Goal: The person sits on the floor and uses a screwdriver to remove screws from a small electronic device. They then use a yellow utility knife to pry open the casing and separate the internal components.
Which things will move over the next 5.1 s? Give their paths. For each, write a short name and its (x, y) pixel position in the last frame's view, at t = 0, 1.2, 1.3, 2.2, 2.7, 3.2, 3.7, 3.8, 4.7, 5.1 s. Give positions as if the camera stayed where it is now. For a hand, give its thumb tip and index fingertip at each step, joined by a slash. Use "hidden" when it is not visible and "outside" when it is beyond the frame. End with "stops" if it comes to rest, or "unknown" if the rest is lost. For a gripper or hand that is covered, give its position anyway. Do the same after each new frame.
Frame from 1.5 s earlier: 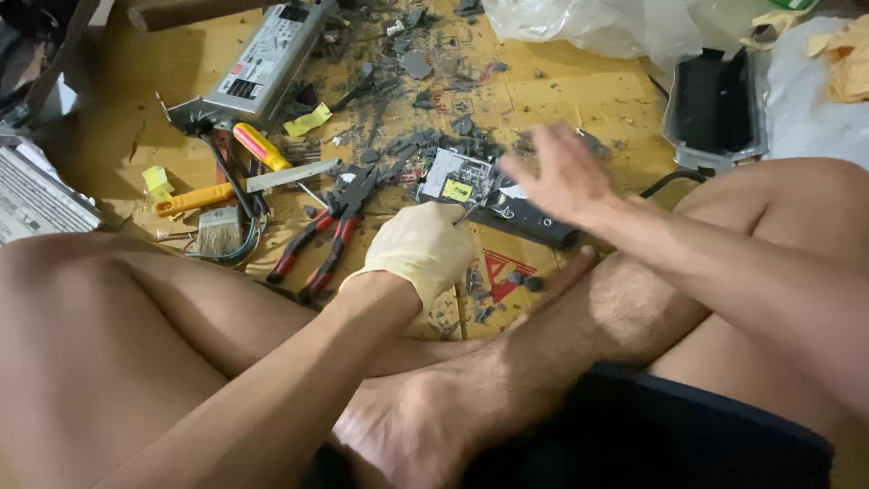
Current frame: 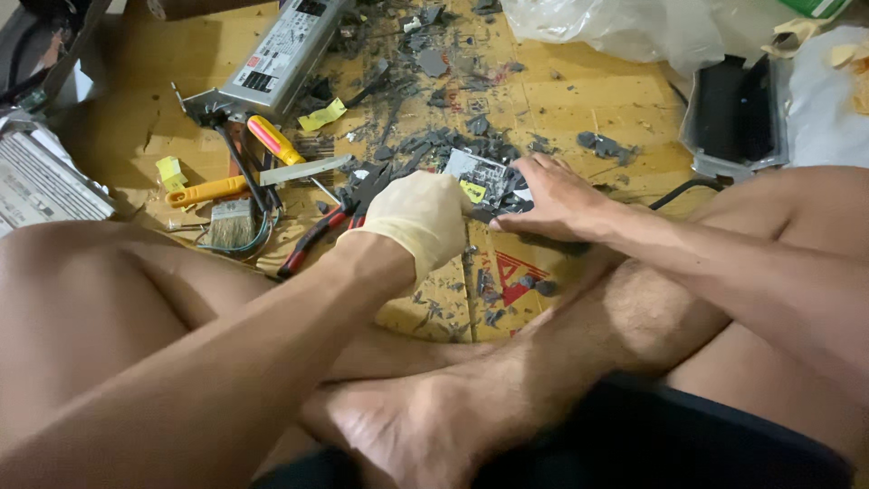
left hand: (449, 223)/(467, 232) (455, 229)/(458, 239) (458, 226)/(464, 235) (478, 238)/(479, 235) (478, 235)/(475, 219) (475, 237)/(474, 235) (486, 245)/(483, 235) (479, 226)/(474, 229) (483, 243)/(472, 244) (479, 237)/(466, 236)
right hand: (493, 229)/(514, 169) (498, 177)/(512, 177) (486, 180)/(509, 178) (508, 197)/(517, 173) (509, 197)/(519, 172) (508, 193)/(516, 170) (505, 188)/(516, 170) (506, 191)/(516, 171) (493, 225)/(516, 169) (501, 222)/(519, 168)

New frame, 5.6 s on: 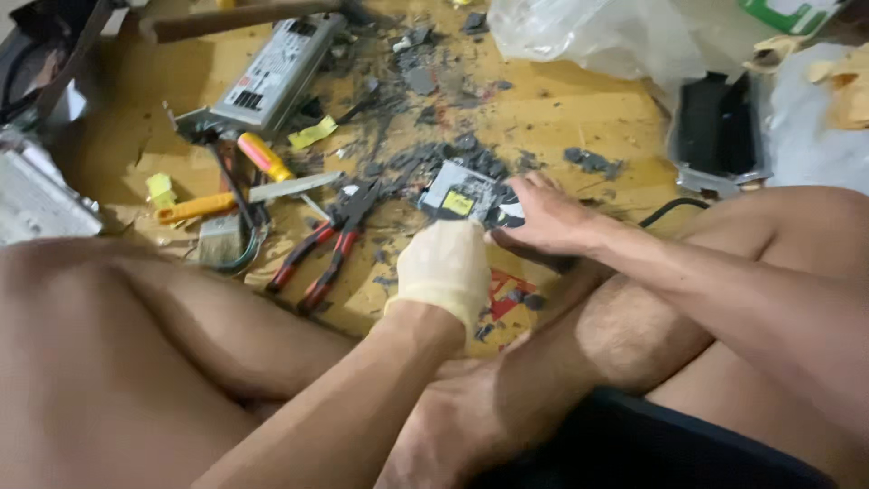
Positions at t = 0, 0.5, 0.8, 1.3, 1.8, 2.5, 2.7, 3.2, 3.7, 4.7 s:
dark gray power supply module with yellow label: (496, 206) (496, 209) (496, 209) (476, 217) (469, 225) (471, 228) (469, 225) (469, 225) (475, 213) (470, 226)
left hand: (473, 249)/(471, 262) (459, 250)/(454, 259) (453, 246)/(448, 254) (436, 218)/(436, 225) (423, 243)/(436, 248) (434, 255)/(429, 256) (437, 257)/(424, 258) (434, 244)/(435, 253) (448, 220)/(452, 232) (429, 262)/(439, 246)
right hand: (485, 232)/(505, 188) (490, 234)/(509, 185) (484, 238)/(509, 188) (459, 224)/(502, 213) (470, 231)/(498, 216) (450, 264)/(493, 214) (437, 259)/(488, 212) (446, 260)/(488, 215) (473, 253)/(490, 212) (454, 244)/(490, 211)

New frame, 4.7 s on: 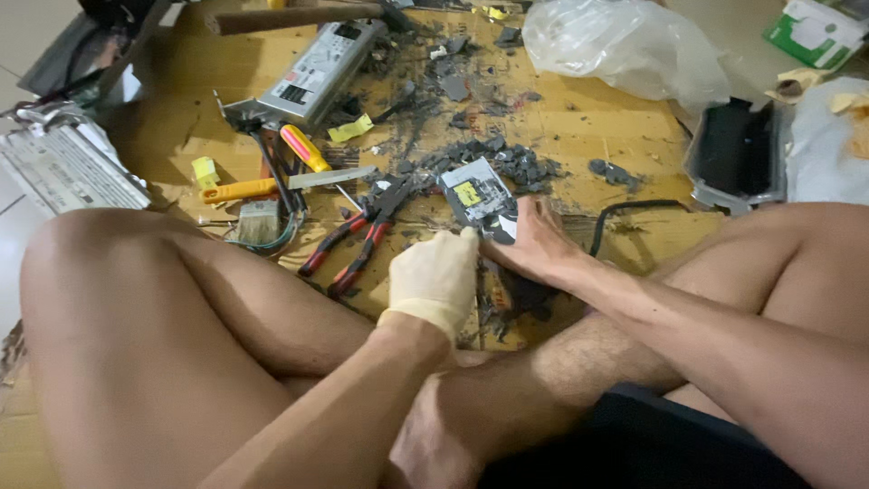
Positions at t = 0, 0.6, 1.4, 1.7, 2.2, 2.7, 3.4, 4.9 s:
dark gray power supply module with yellow label: (496, 225) (489, 220) (496, 233) (497, 227) (489, 223) (491, 228) (480, 217) (483, 208)
left hand: (458, 254)/(466, 241) (450, 246)/(449, 240) (450, 257)/(453, 244) (454, 247)/(465, 248) (448, 242)/(457, 259) (459, 239)/(451, 246) (466, 254)/(464, 264) (423, 256)/(425, 247)
right hand: (480, 241)/(516, 213) (479, 236)/(492, 227) (502, 212)/(516, 224) (469, 247)/(518, 207) (491, 242)/(517, 192) (474, 267)/(498, 192) (490, 250)/(486, 202) (456, 253)/(486, 257)

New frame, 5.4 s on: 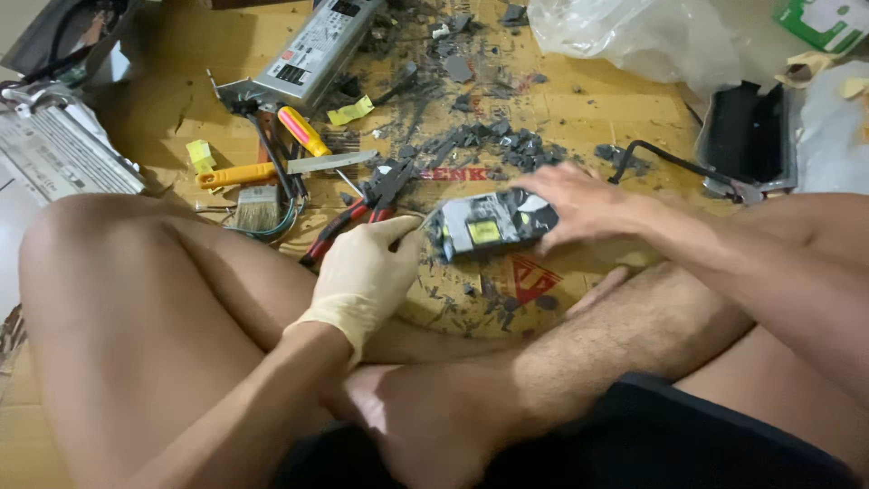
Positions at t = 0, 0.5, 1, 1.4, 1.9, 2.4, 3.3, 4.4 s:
dark gray power supply module with yellow label: (513, 219) (516, 222) (510, 224) (509, 224) (511, 225) (444, 225) (510, 223) (508, 221)
thin metal screwdriver: (425, 221) (409, 245) (402, 255) (409, 254) (410, 257) (407, 250) (400, 236) (424, 245)
left hand: (423, 239)/(424, 228) (396, 259)/(406, 245) (394, 263)/(412, 250) (397, 261)/(411, 250) (397, 265)/(415, 253) (475, 312)/(476, 318) (389, 246)/(405, 236) (422, 250)/(413, 242)
right hand: (538, 251)/(510, 181) (502, 259)/(509, 185) (491, 262)/(509, 188) (490, 259)/(515, 192) (488, 261)/(516, 193) (468, 233)/(464, 195) (523, 204)/(536, 175) (500, 252)/(520, 192)

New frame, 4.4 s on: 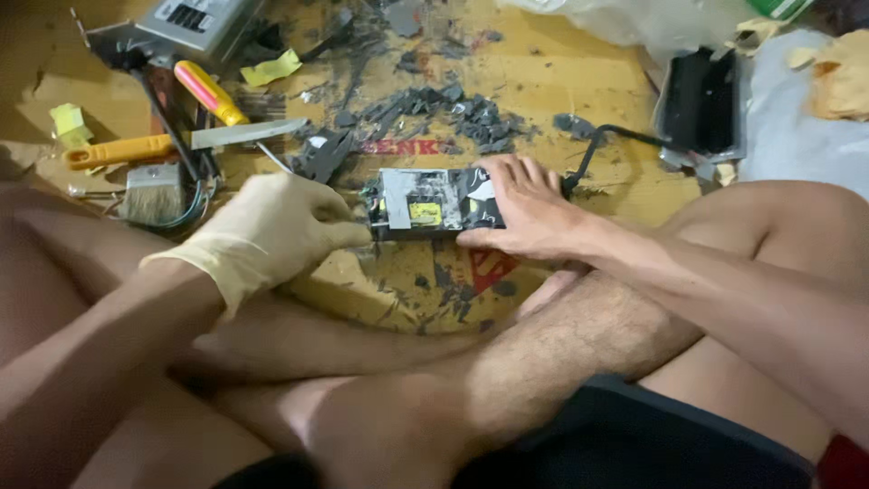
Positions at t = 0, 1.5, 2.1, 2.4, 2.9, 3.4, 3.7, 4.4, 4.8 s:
thin metal screwdriver: (369, 234) hidden (402, 236) (407, 231) (416, 224) (424, 217) (418, 227) (415, 224) hidden
left hand: (367, 240)/(356, 229) (367, 227)/(338, 248) (387, 249)/(358, 267) (408, 211)/(379, 222) (429, 202)/(415, 212) (406, 236)/(401, 247) (412, 249)/(413, 251) (411, 244)/(398, 244) (426, 234)/(419, 233)

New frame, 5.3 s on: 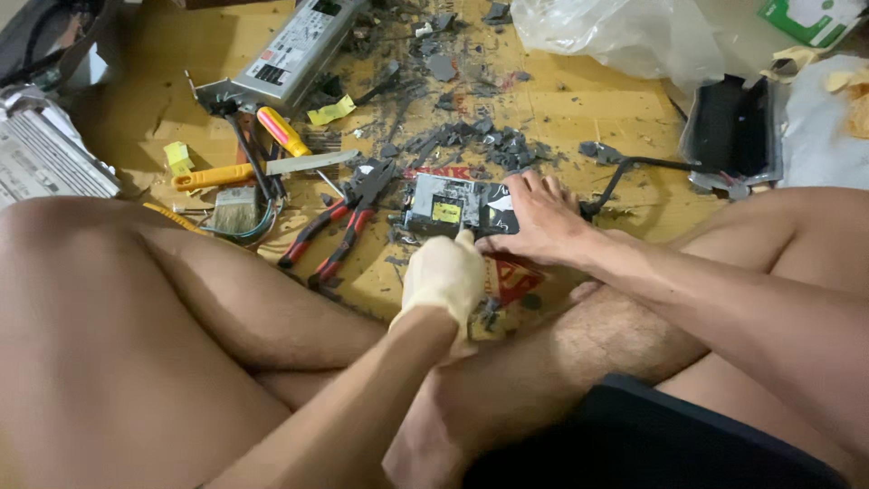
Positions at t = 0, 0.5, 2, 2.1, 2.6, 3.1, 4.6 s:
dark gray power supply module with yellow label: (489, 209) (484, 205) (491, 207) (492, 206) (482, 207) (468, 206) (468, 206)
left hand: (466, 239)/(459, 269) (467, 230)/(455, 259) (409, 245)/(398, 271) (409, 249)/(400, 275) (408, 262)/(395, 283) (393, 257)/(387, 276) (411, 240)/(397, 272)
right hand: (484, 246)/(506, 189) (481, 238)/(501, 187) (476, 141)/(488, 174) (478, 138)/(489, 174) (467, 203)/(479, 164) (470, 218)/(459, 189) (455, 211)/(471, 219)

